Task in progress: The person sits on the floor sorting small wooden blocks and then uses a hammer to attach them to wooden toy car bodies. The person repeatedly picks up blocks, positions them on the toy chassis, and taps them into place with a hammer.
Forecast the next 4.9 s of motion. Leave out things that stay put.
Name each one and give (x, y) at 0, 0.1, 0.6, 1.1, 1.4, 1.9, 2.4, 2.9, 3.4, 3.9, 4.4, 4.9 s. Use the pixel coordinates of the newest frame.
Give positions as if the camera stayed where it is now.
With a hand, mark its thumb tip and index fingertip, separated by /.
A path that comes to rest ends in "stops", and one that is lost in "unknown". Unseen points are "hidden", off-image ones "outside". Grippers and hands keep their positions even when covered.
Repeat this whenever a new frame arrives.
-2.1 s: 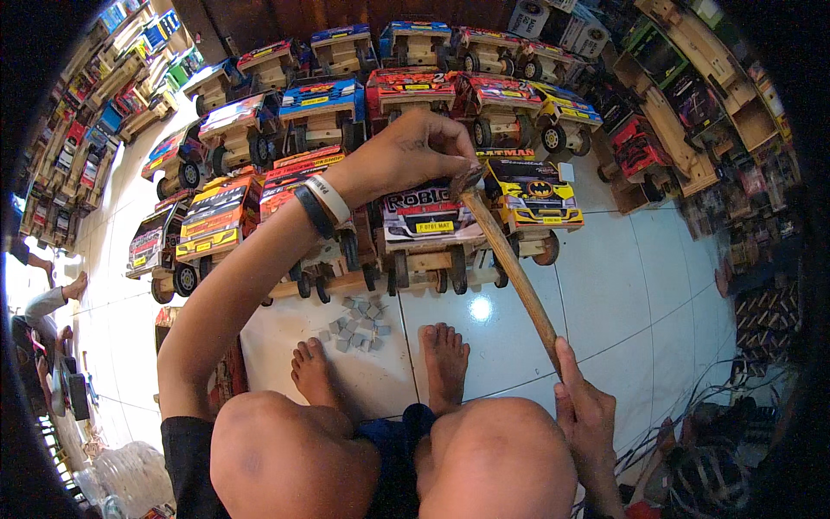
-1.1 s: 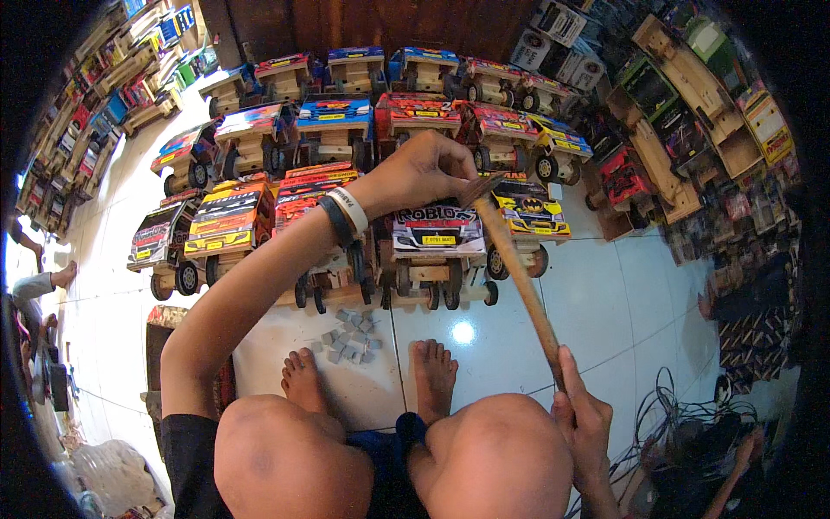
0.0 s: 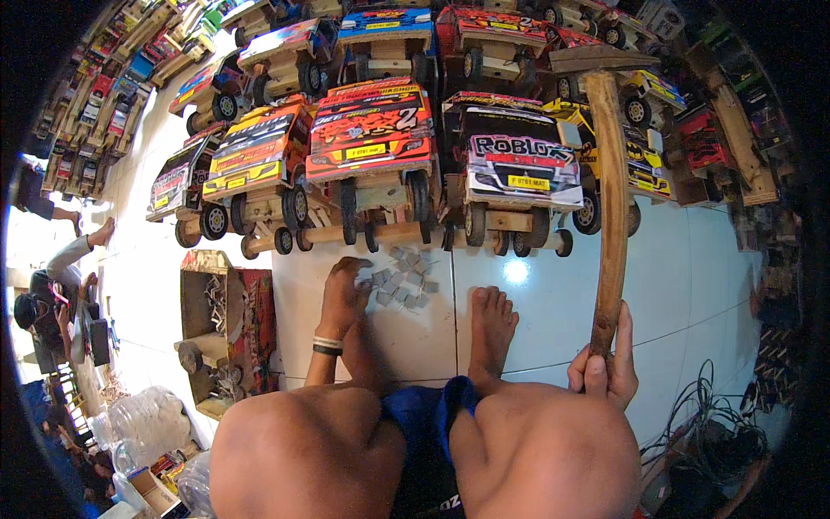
wooden-handled hammer: (615, 214) (614, 214) (603, 216) (609, 217) (599, 201) (549, 205) (513, 207) (513, 198) (505, 210) (548, 178) (507, 197) (537, 176)
small grey square block: hidden hidden (384, 276) (372, 304) (393, 107) (421, 95) stops
left hand: (370, 282)/(370, 267) (375, 281)/(377, 265) (381, 283)/(378, 268) (364, 309)/(371, 297) (389, 106)/(382, 103) (422, 93)/(409, 97) (408, 96)/(411, 97) (413, 96)/(417, 92) (415, 93)/(415, 96) (430, 90)/(424, 97) (421, 91)/(432, 88) (399, 80)/(407, 64)
right hand: (596, 351)/(613, 302) (594, 353)/(611, 302) (588, 346)/(606, 299) (593, 343)/(610, 297) (590, 342)/(608, 289) (572, 345)/(582, 287) (566, 337)/(569, 275) (568, 339)/(573, 273) (574, 344)/(575, 277) (596, 336)/(606, 268) (593, 343)/(584, 271) (594, 328)/(602, 256)

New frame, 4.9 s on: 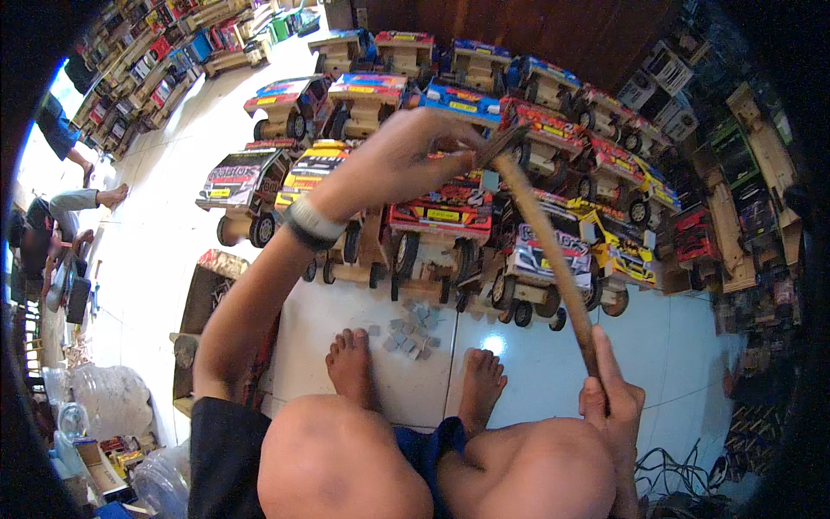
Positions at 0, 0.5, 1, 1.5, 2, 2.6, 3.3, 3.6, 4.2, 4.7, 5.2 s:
wooden-handled hammer: (555, 259) (599, 230) (583, 232) (534, 217) (482, 231) (445, 237) (443, 236) (451, 227) (446, 233) (467, 203) (455, 206)
small grey square block: hidden (371, 330) (364, 317) (348, 169) (372, 161) stops
left hand: (471, 161)/(477, 148) (366, 337)/(368, 323) (362, 319)/(362, 312) (337, 167)/(338, 154) (371, 154)/(370, 155) (365, 157)/(372, 154) (368, 157)/(372, 153) (369, 156)/(371, 155) (376, 149)/(376, 149) (379, 152)/(372, 156) (377, 152)/(381, 151)
right hand: (583, 384)/(596, 327) (598, 364)/(611, 316) (586, 368)/(598, 317) (560, 355)/(569, 301) (529, 350)/(529, 293) (514, 341)/(502, 282) (513, 341)/(500, 281) (517, 339)/(507, 279) (525, 337)/(509, 276) (537, 324)/(521, 259) (533, 326)/(511, 257)

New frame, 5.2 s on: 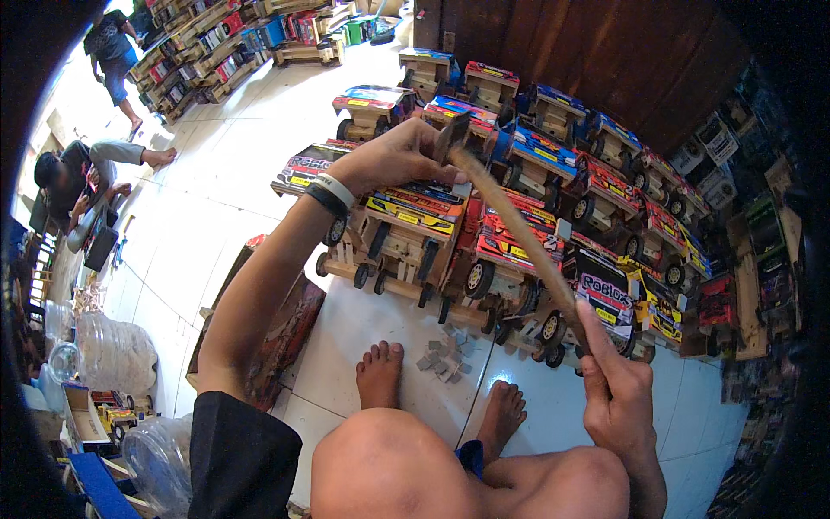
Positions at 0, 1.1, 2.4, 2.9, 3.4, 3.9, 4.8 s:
wooden-handled hammer: (532, 247) (621, 254) (501, 192) (431, 206) (412, 202) (401, 212) (411, 207)
small grey square block: hidden (422, 361) (350, 160) (353, 160) stops
left hand: (463, 180)/(464, 179) (421, 367)/(425, 352) (355, 147)/(354, 149) (359, 151)/(357, 151) (363, 147)/(358, 151) (360, 151)/(359, 148) (357, 148)/(358, 144)
right hand: (578, 365)/(574, 301) (632, 341)/(645, 280) (556, 310)/(552, 244) (507, 307)/(490, 238) (501, 302)/(471, 241) (492, 299)/(463, 231) (504, 290)/(473, 226)

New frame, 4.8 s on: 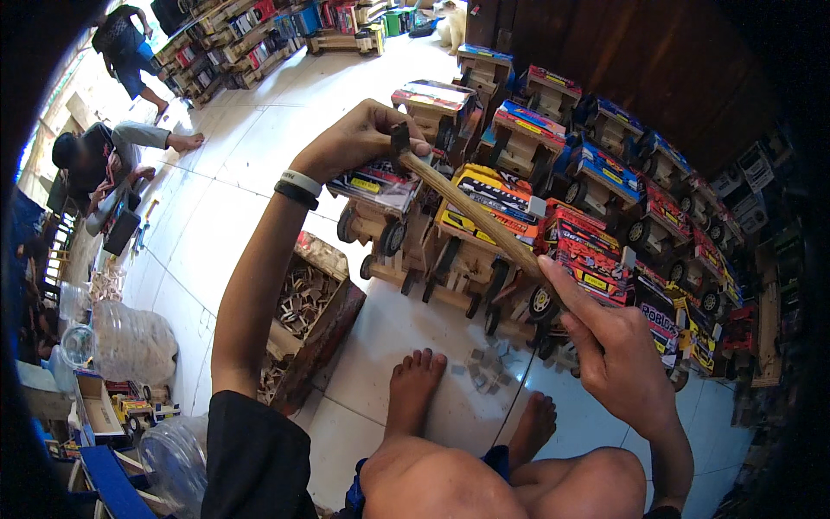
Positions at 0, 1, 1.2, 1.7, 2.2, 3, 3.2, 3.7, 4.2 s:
wooden-handled hammer: (489, 224) (700, 199) (706, 205) (713, 221) (693, 193) (596, 143) (563, 138) (528, 133) (546, 108)
small grey square block: hidden hidden hidden (451, 363) (447, 325) (464, 96) stops
left hand: (419, 149)/(417, 143) (434, 361)/(435, 356) (454, 373)/(462, 353) (450, 362)/(455, 356) (446, 333)/(453, 316) (469, 85)/(466, 88) (468, 87)/(467, 90) (465, 85)/(468, 87) (472, 84)/(468, 89)
right hand: (574, 318)/(555, 253) (699, 355)/(716, 297) (698, 363)/(715, 307) (705, 373)/(719, 316) (701, 340)/(711, 281) (645, 246)/(639, 187) (620, 234)/(610, 175) (583, 203)/(569, 149) (586, 193)/(573, 136)

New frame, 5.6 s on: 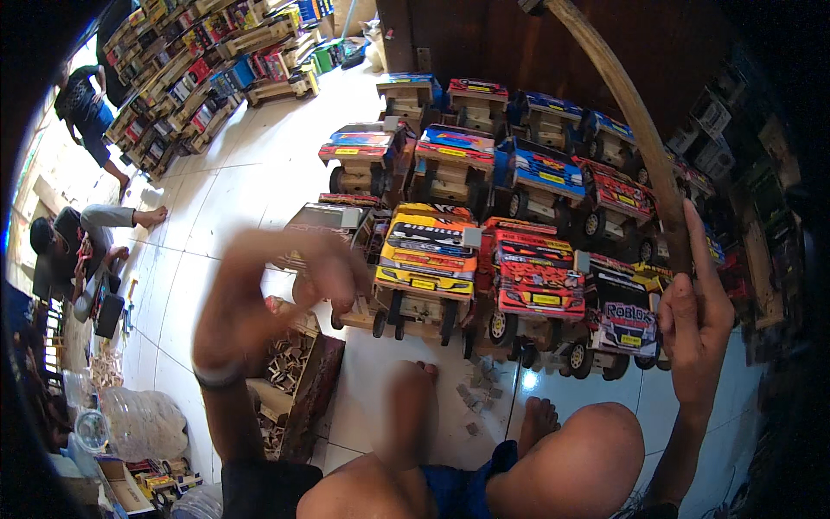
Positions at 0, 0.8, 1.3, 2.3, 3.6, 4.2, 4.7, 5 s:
wooden-handled hammer: (648, 136) (673, 194) (673, 190) (622, 198) (553, 196) (568, 180) (549, 192) (551, 190)
small grey square block: hidden hidden (431, 310) (490, 131) hidden (487, 130) stops
left hand: (335, 286)/(337, 287) (457, 411)/(469, 399) (440, 303)/(437, 300) (489, 124)/(491, 124) stops
right hand: (677, 272)/(682, 210) (686, 332)/(695, 276) (687, 326)/(696, 273) (645, 316)/(652, 263) (601, 275)/(592, 222) (604, 267)/(595, 214) (603, 264)/(593, 209) (605, 260)/(595, 206)

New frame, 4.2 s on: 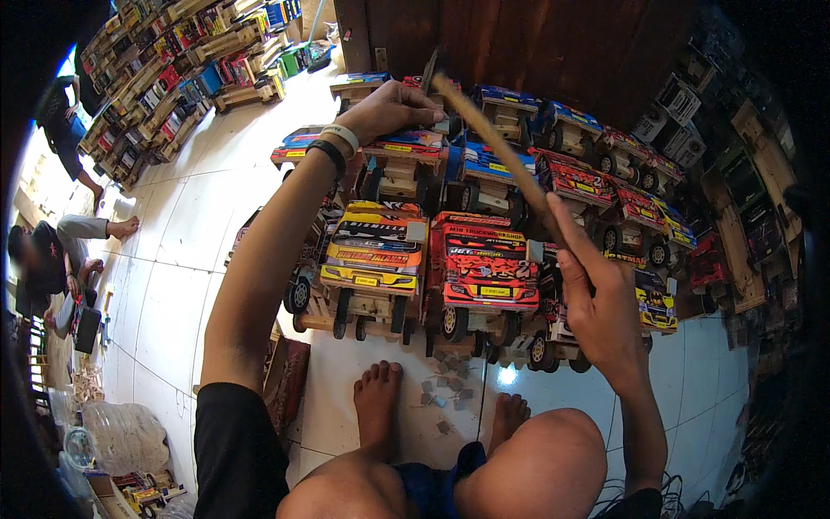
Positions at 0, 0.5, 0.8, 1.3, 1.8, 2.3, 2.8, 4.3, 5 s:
wooden-handled hammer: (516, 169) (497, 182) (498, 179) (493, 180) (640, 202) (662, 228) (663, 235) (602, 222) (581, 221)
small grey square block: hidden hidden hidden hidden hidden (431, 384) (428, 393) (521, 147) (521, 147)
left hand: (434, 118)/(438, 119) (439, 119)/(443, 118) (438, 119)/(440, 120) (432, 113)/(440, 119) (387, 310)/(388, 298) (417, 399)/(426, 383) (426, 395)/(432, 383) (521, 142)/(512, 142) (508, 129)/(511, 135)
right hand: (559, 256)/(547, 202) (559, 253)/(545, 197) (560, 248)/(546, 193) (557, 252)/(539, 197) (650, 286)/(662, 227) (661, 319)/(673, 267) (661, 333)/(674, 285) (626, 315)/(634, 265) (617, 302)/(616, 251)

